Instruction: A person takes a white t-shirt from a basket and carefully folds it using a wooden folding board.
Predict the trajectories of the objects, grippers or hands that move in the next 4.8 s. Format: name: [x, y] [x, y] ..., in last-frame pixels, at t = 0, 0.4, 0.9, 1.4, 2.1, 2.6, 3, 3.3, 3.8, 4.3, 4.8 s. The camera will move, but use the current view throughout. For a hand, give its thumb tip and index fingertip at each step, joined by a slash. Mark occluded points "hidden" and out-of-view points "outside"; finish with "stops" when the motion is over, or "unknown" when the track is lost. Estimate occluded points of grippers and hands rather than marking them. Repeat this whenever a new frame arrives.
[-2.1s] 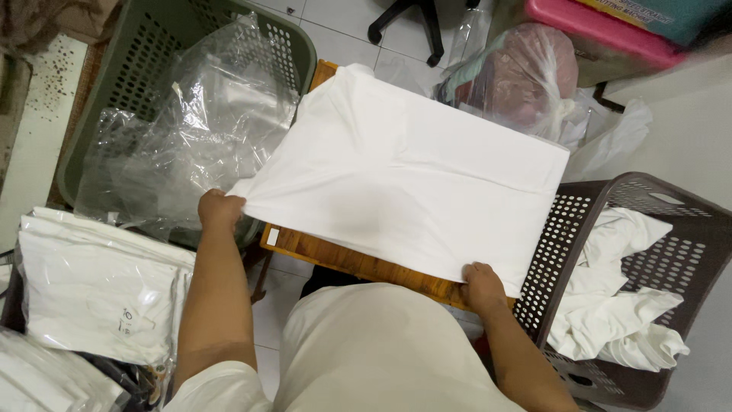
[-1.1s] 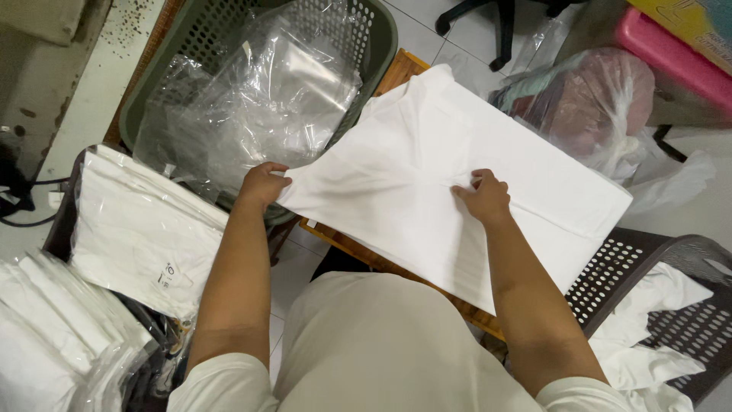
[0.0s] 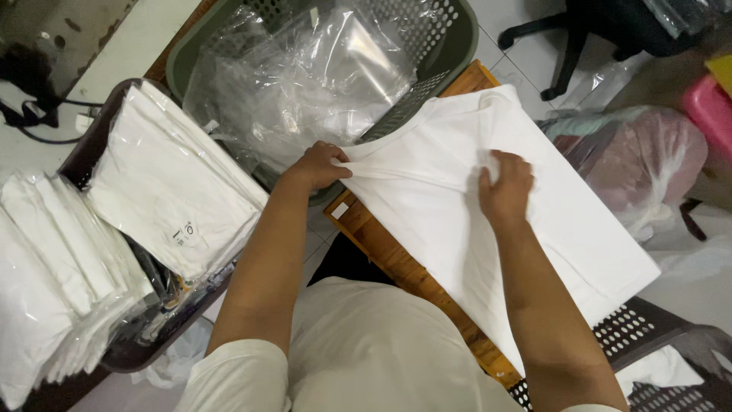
white t-shirt: [498, 217] [496, 208] [496, 207] [493, 210] [492, 213] [497, 215] [503, 214] [504, 213] [519, 229] [531, 232] [530, 237]
left hand: [351, 172]/[346, 164] [341, 168]/[343, 159] [345, 168]/[343, 159] [336, 159]/[331, 155] [336, 156]/[329, 143] [421, 193]/[433, 178] [418, 211]/[423, 188] [478, 133]/[479, 124] [518, 141]/[514, 118] [514, 133]/[523, 124] [510, 139]/[510, 123]
right hand: [488, 172]/[501, 150] [379, 163]/[374, 151] [395, 156]/[398, 143] [406, 131]/[413, 106] [514, 145]/[534, 147] [526, 168]/[547, 172] [538, 159]/[546, 160] [532, 167]/[538, 160] [547, 182]/[544, 173] [555, 243]/[565, 222] [593, 298]/[596, 293]

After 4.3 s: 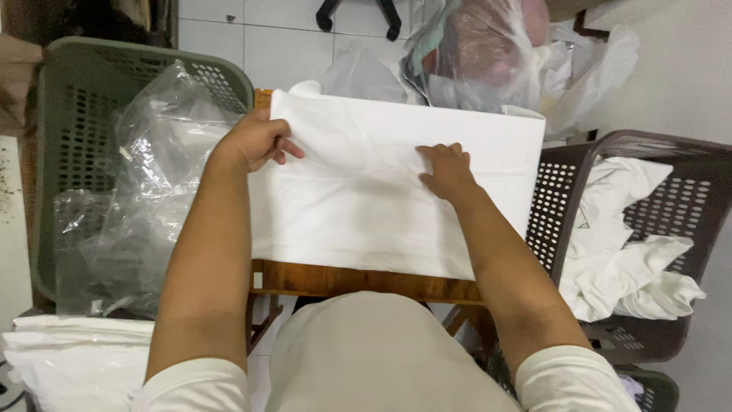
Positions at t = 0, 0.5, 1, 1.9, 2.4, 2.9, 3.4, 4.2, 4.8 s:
white t-shirt: [389, 185] [390, 190] [393, 194] [408, 197] [404, 195] [397, 192] [389, 193] [389, 188] [385, 186]
left hand: [291, 135]/[302, 118] [284, 146]/[277, 133] [279, 187]/[271, 166] [251, 236]/[246, 231] [250, 238]/[250, 251] [255, 254]/[254, 253] [260, 242]/[247, 236] [249, 182]/[249, 179] [251, 188]/[248, 175]
right hand: [422, 174]/[417, 151] [495, 187]/[496, 180] [518, 208]/[516, 192] [530, 265]/[531, 255] [526, 272]/[529, 267] [517, 281]/[521, 279] [512, 283]/[520, 274] [454, 231]/[460, 229] [460, 231]/[466, 238]

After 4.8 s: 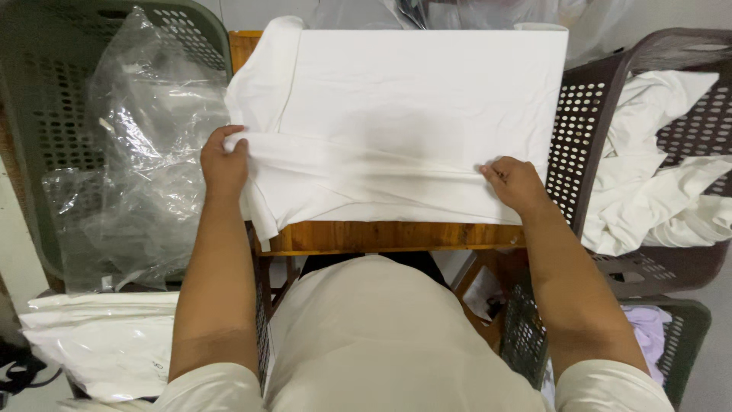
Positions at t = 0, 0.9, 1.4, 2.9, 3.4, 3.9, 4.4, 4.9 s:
left hand: [244, 142]/[239, 127] [252, 164]/[223, 157] [223, 154]/[235, 160] [222, 198]/[230, 190] [260, 203]/[254, 200] [258, 159]/[246, 158] [241, 120]/[245, 121] [251, 111]/[240, 101]
right hand: [477, 169]/[484, 176] [506, 176]/[511, 166] [513, 163]/[518, 163] [538, 211]/[544, 200] [540, 215]/[546, 201] [366, 178]/[367, 164] [348, 167]/[355, 158] [345, 157]/[350, 152]

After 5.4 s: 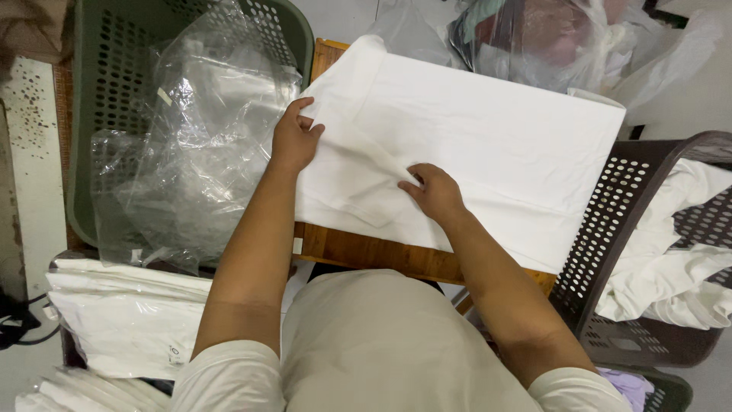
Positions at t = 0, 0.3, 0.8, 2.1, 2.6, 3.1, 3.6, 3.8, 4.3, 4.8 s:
white t-shirt: [452, 158] [452, 160] [454, 161] [449, 167] [443, 161] [435, 171] [423, 162] [435, 161] [448, 161] [431, 157]
left hand: [319, 129]/[310, 103] [327, 140]/[335, 107] [336, 134]/[341, 129] [356, 201]/[345, 168] [282, 171]/[271, 158] [278, 198]/[271, 191] [256, 205]/[247, 203] [277, 162]/[260, 160] [303, 89]/[291, 81] [250, 78]/[250, 82]
right hand: [404, 184]/[410, 175] [404, 192]/[408, 183] [416, 174]/[417, 168] [405, 236]/[408, 201] [428, 248]/[429, 213] [418, 231]/[425, 197] [398, 223]/[405, 186] [462, 215]/[477, 189] [517, 258]/[524, 238] [522, 264]/[523, 258]

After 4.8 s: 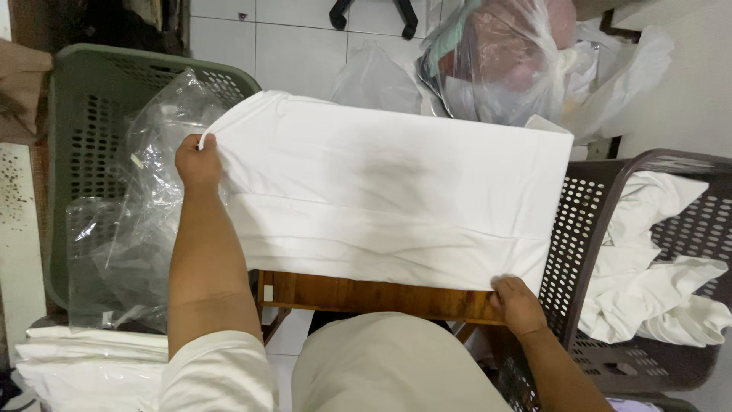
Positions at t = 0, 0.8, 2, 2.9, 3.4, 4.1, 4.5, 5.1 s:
white t-shirt: [389, 195] [408, 202] [414, 202] [409, 225] [418, 245] [407, 244] [409, 236] [412, 237]
left hand: [210, 138]/[212, 141] [264, 100]/[250, 100] [271, 115]/[274, 97] [267, 157]/[272, 144] [256, 190]/[250, 177] [241, 217]/[238, 209] [287, 237]/[269, 230] [279, 223]/[260, 213]
right hand: [494, 292]/[493, 286] [569, 144]/[578, 135] [616, 139]/[606, 152] [582, 208]/[589, 198] [581, 260]/[609, 246] [544, 299]/[551, 300] [530, 302]/[536, 298] [535, 273]/[548, 261]

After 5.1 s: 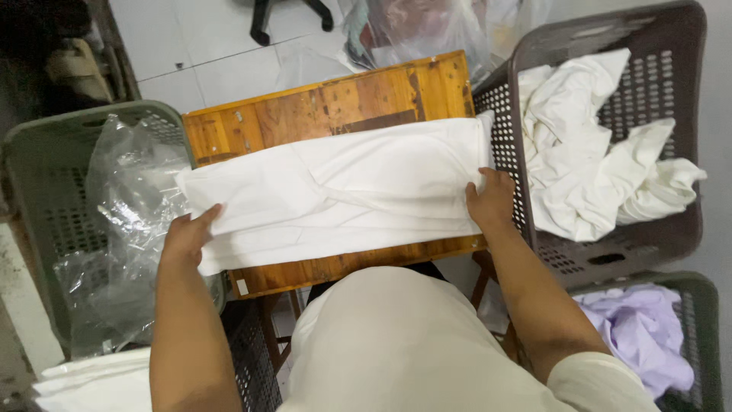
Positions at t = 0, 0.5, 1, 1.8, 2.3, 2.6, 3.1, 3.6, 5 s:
white t-shirt: [341, 192] [341, 199] [336, 194] [333, 189] [324, 185] [323, 184] [319, 183] [300, 187] [299, 186]
left hand: [214, 216]/[200, 215] [232, 274]/[238, 265] [192, 179]/[180, 175] [159, 180]/[162, 172] [163, 167]/[159, 157] [176, 165]/[168, 159] [189, 175]/[204, 180] [161, 180]/[148, 178] [168, 167]/[171, 170]
right hand: [472, 189]/[482, 175] [348, 215]/[347, 192] [360, 176]/[354, 160] [361, 145]/[369, 138] [338, 144]/[344, 140] [335, 138]/[343, 135] [312, 150]/[328, 141] [252, 160]/[252, 148] [243, 243]/[249, 237]

